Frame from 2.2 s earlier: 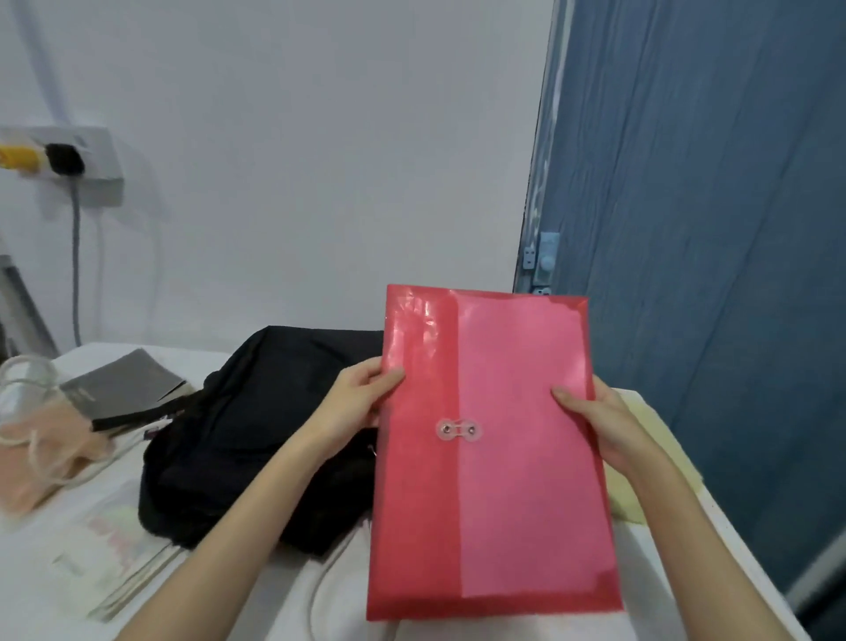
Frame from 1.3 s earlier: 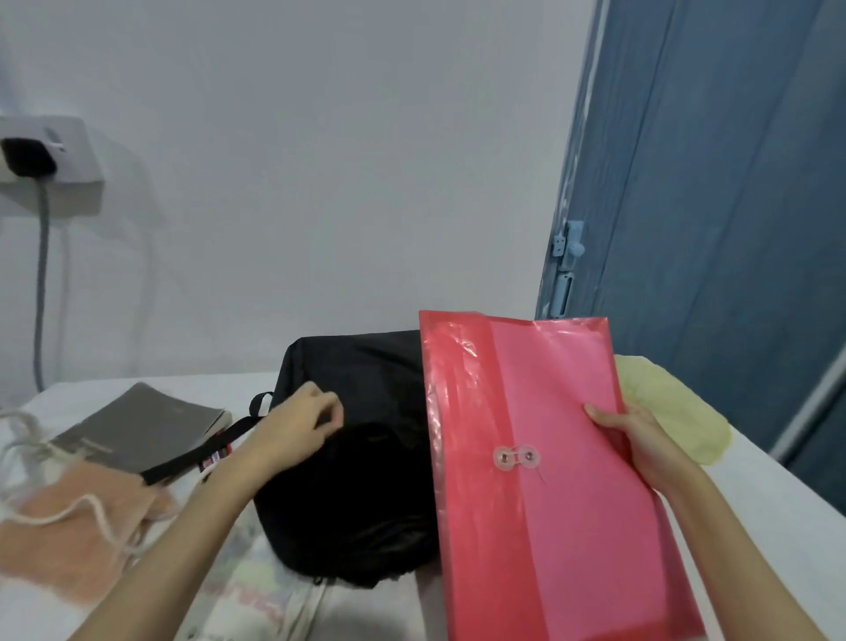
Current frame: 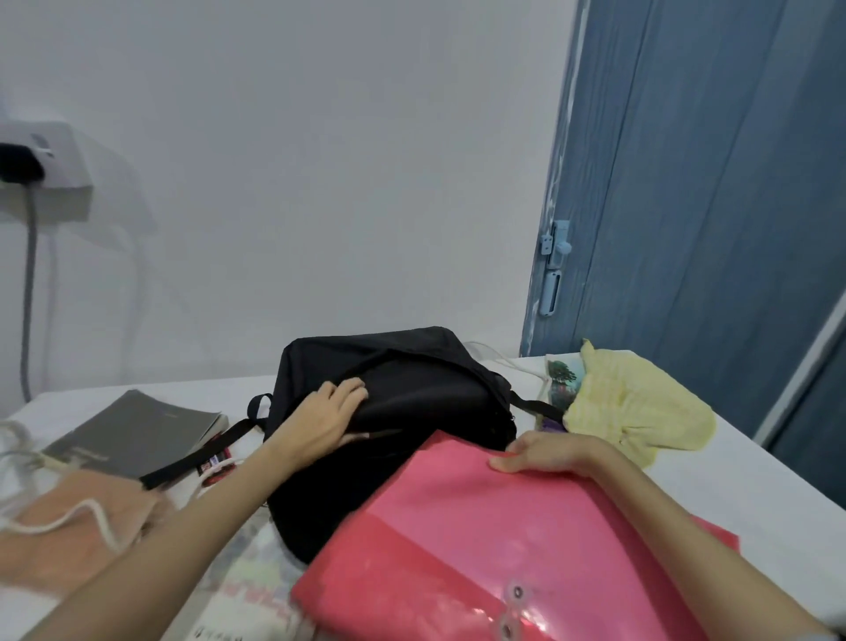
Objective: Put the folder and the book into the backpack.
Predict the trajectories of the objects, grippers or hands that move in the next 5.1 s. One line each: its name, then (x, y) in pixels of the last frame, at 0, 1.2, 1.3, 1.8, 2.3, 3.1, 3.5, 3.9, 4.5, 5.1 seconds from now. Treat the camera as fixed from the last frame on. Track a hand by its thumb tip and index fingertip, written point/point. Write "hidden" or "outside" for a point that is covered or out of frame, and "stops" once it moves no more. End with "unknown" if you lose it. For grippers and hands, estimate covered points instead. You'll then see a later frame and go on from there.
red and pink plastic folder: (516, 555) (443, 500) (432, 486) (415, 464) (392, 469) hidden hidden hidden hidden hidden
black backpack: (390, 416) (392, 402) (394, 399) (393, 410) (395, 422) (384, 438) stops
white paperback book: (245, 588) (245, 588) (245, 588) (245, 588) (245, 588) (245, 588) (293, 591) (150, 524) (349, 502) (525, 388)
left hand: (364, 436)/(354, 398) (342, 400)/(332, 401) (344, 407)/(335, 409) (349, 400)/(339, 407) (351, 426)/(346, 429) (238, 518)/(227, 544) (269, 523)/(244, 531) (103, 467)/(92, 465) (347, 437)/(358, 426) (361, 517)/(376, 496)
right hand: (484, 464)/(509, 475) (406, 450)/(429, 426) (399, 434)/(425, 423) (357, 490)/(376, 438) (340, 452)/(366, 438) (298, 541)/(291, 489) (325, 468)/(313, 443) (237, 530)/(254, 504) (424, 349)/(396, 414) (565, 383)/(549, 380)

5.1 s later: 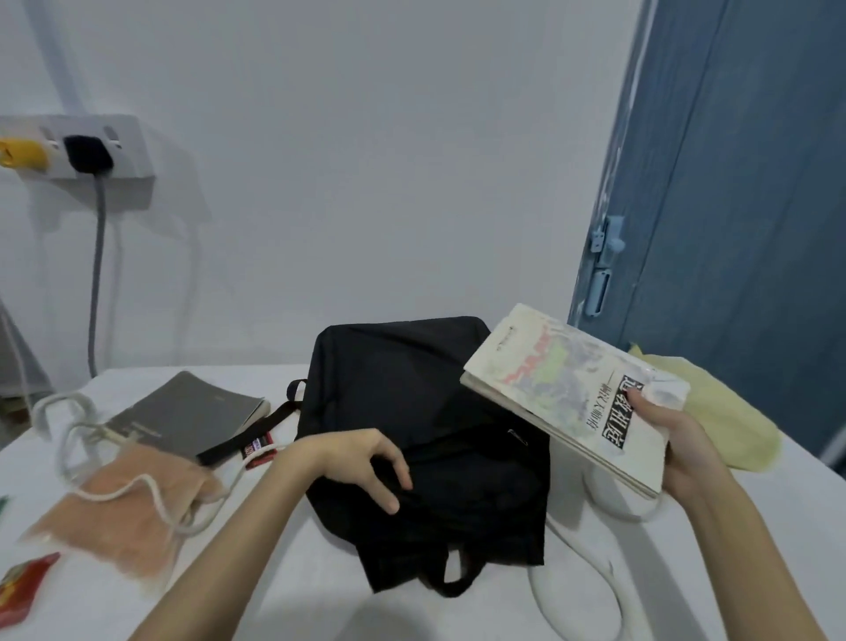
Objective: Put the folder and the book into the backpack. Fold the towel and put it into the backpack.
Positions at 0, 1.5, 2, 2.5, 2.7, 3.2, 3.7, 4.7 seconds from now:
black backpack: (423, 436) (436, 411) (429, 419) (412, 431) (408, 426) stops
white paperback book: (575, 394) (420, 403) (367, 405) hidden hidden hidden hidden hidden
yellow striped towel: (720, 410) (720, 410) (720, 410) (720, 410) (720, 410) (741, 408) (767, 390) outside
left hand: (400, 513)/(414, 493) (375, 327)/(370, 310) (368, 340)/(363, 322) (421, 383)/(399, 420) (466, 483)/(448, 462) (669, 437)/(654, 419) (615, 336)/(624, 344) (754, 442)/(720, 446)
right hand: (619, 391)/(602, 387) (432, 424)/(428, 416) (407, 412)/(408, 407) (549, 428)/(536, 423) (661, 456)/(648, 451) (684, 484)/(680, 467) (826, 383)/(820, 389) outside

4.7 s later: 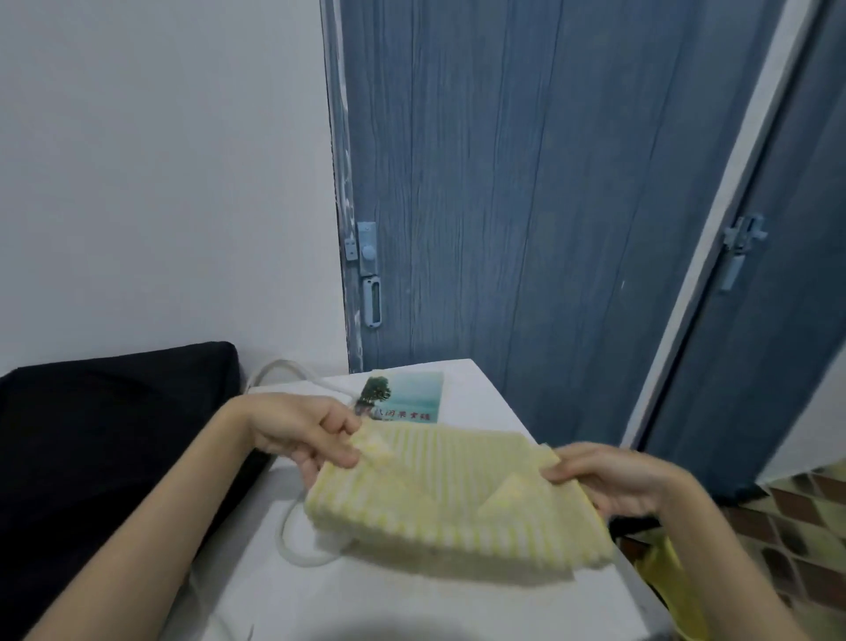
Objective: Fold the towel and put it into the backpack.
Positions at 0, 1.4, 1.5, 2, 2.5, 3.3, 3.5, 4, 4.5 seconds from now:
yellow striped towel: (456, 492) (449, 502) (440, 520) (444, 499) (445, 500) (435, 482) (459, 426) (473, 528) (470, 547)
left hand: (357, 468)/(369, 469) (368, 551)/(361, 549) (364, 568)/(363, 567) (363, 450)/(360, 453) (443, 486)/(426, 468) (451, 424)/(449, 417) (453, 405)/(447, 381) (449, 562)/(447, 533) (455, 515)/(441, 501)
right hand: (539, 484)/(516, 484) (537, 565)/(532, 562) (543, 565)/(538, 561) (502, 473)/(502, 469) (497, 501)/(530, 545) (464, 448)/(470, 429) (481, 411)/(488, 390) (496, 559)/(499, 543) (479, 549)/(494, 529)

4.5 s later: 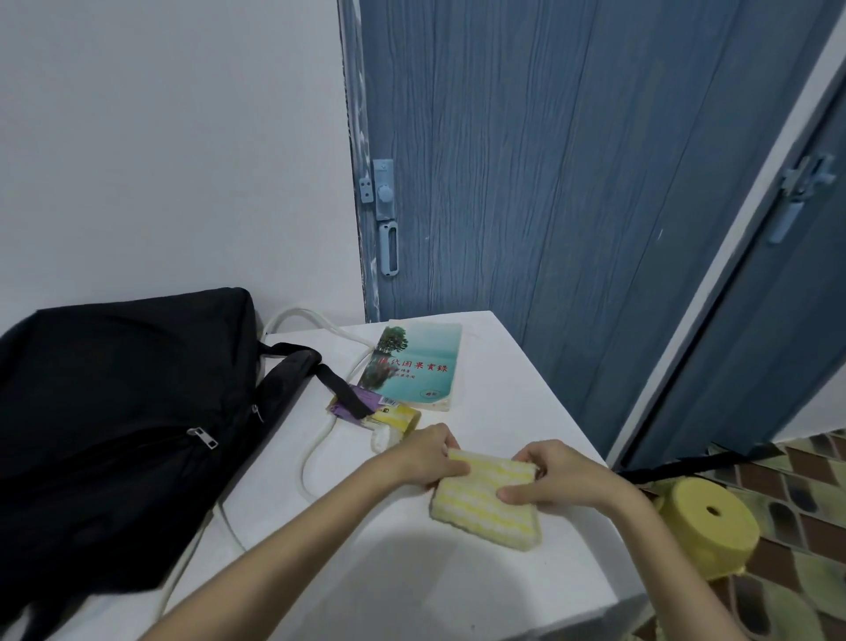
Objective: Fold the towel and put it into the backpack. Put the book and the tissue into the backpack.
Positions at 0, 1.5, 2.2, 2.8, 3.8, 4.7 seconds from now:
black backpack: (126, 430) outside outside outside outside (60, 446)
yellow striped towel: (485, 496) (168, 397) (190, 393) (110, 369) hidden hidden
left hand: (471, 465)/(458, 451) outside outside outside outside (355, 379)/(359, 371)
right hand: (495, 499)/(510, 480) (160, 405)/(166, 376) (182, 399)/(183, 376) (126, 393)/(115, 363) (271, 435)/(224, 438) (437, 393)/(463, 390)

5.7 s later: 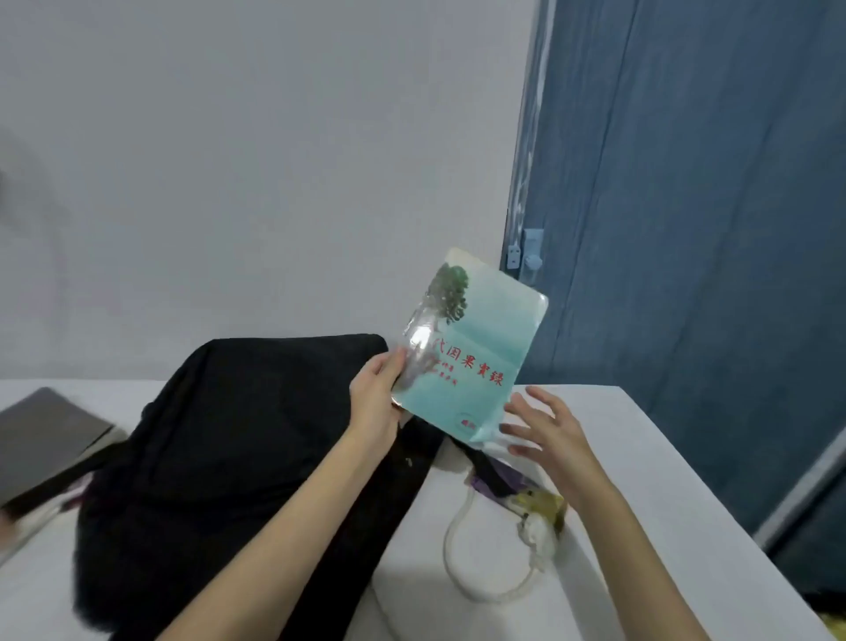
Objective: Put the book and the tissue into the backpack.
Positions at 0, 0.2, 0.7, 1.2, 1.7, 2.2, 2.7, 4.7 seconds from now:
black backpack: (245, 476) (245, 476) (245, 476) (230, 489) (241, 490) (252, 484) (253, 477) (183, 508)
teal book with a tree on the cover: (469, 346) (369, 369) (265, 487) (323, 477) (334, 536) (227, 457) (208, 461) hidden
orange tissue pack: outside outside outside outside outside outside outside (200, 422)
left hand: (405, 352)/(418, 361) (301, 330)/(304, 340) (179, 453)/(193, 454) (129, 438)/(132, 431) (164, 397)/(158, 388) (162, 374)/(164, 365) (144, 444)/(154, 408) (97, 374)/(94, 391)
right hand: (506, 396)/(517, 390) (484, 378)/(470, 378) (301, 495)/(339, 448) (368, 495)/(372, 464) (395, 552)/(385, 518) (252, 443)/(253, 434) (199, 458)/(181, 482) (165, 400)/(141, 441)

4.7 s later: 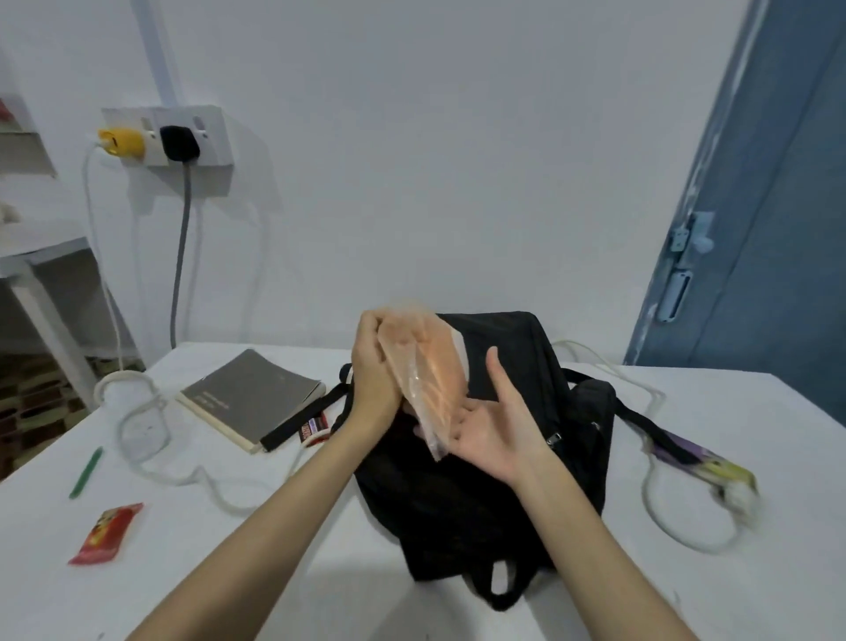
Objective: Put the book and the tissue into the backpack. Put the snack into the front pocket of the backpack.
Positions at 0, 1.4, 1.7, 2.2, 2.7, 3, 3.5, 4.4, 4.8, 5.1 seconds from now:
black backpack: (482, 436) (483, 424) (483, 431) (479, 431) (485, 434) (485, 434) (485, 434) (465, 435) (474, 436) (478, 436)
orange tissue pack: (426, 377) (483, 423) (453, 395) (454, 417) stops
red snack packet: (106, 534) (106, 534) (106, 534) (106, 534) (106, 534) (141, 491) (201, 416) (420, 424) (502, 427) (502, 427)
purple and yellow snack packet: (703, 463) (703, 463) (703, 463) (703, 463) (703, 463) (703, 463) (703, 463) (703, 463) (705, 462) (754, 404)
left hand: (393, 327)/(393, 340) (425, 336)/(426, 341) (452, 378)/(435, 366) (425, 401)/(444, 376) (326, 405)/(332, 402) (123, 516)/(98, 507) (218, 414)/(206, 397) (507, 415)/(498, 412) (463, 416)/(481, 420) (454, 389)/(474, 389)
right hand: (482, 346)/(419, 384) (467, 396)/(463, 418) (451, 362)/(434, 358) (501, 375)/(497, 375) (475, 440)/(473, 434) (471, 436)/(471, 433) (513, 415)/(514, 385) (632, 425)/(622, 404) (717, 481)/(723, 479) (759, 417)/(759, 441)

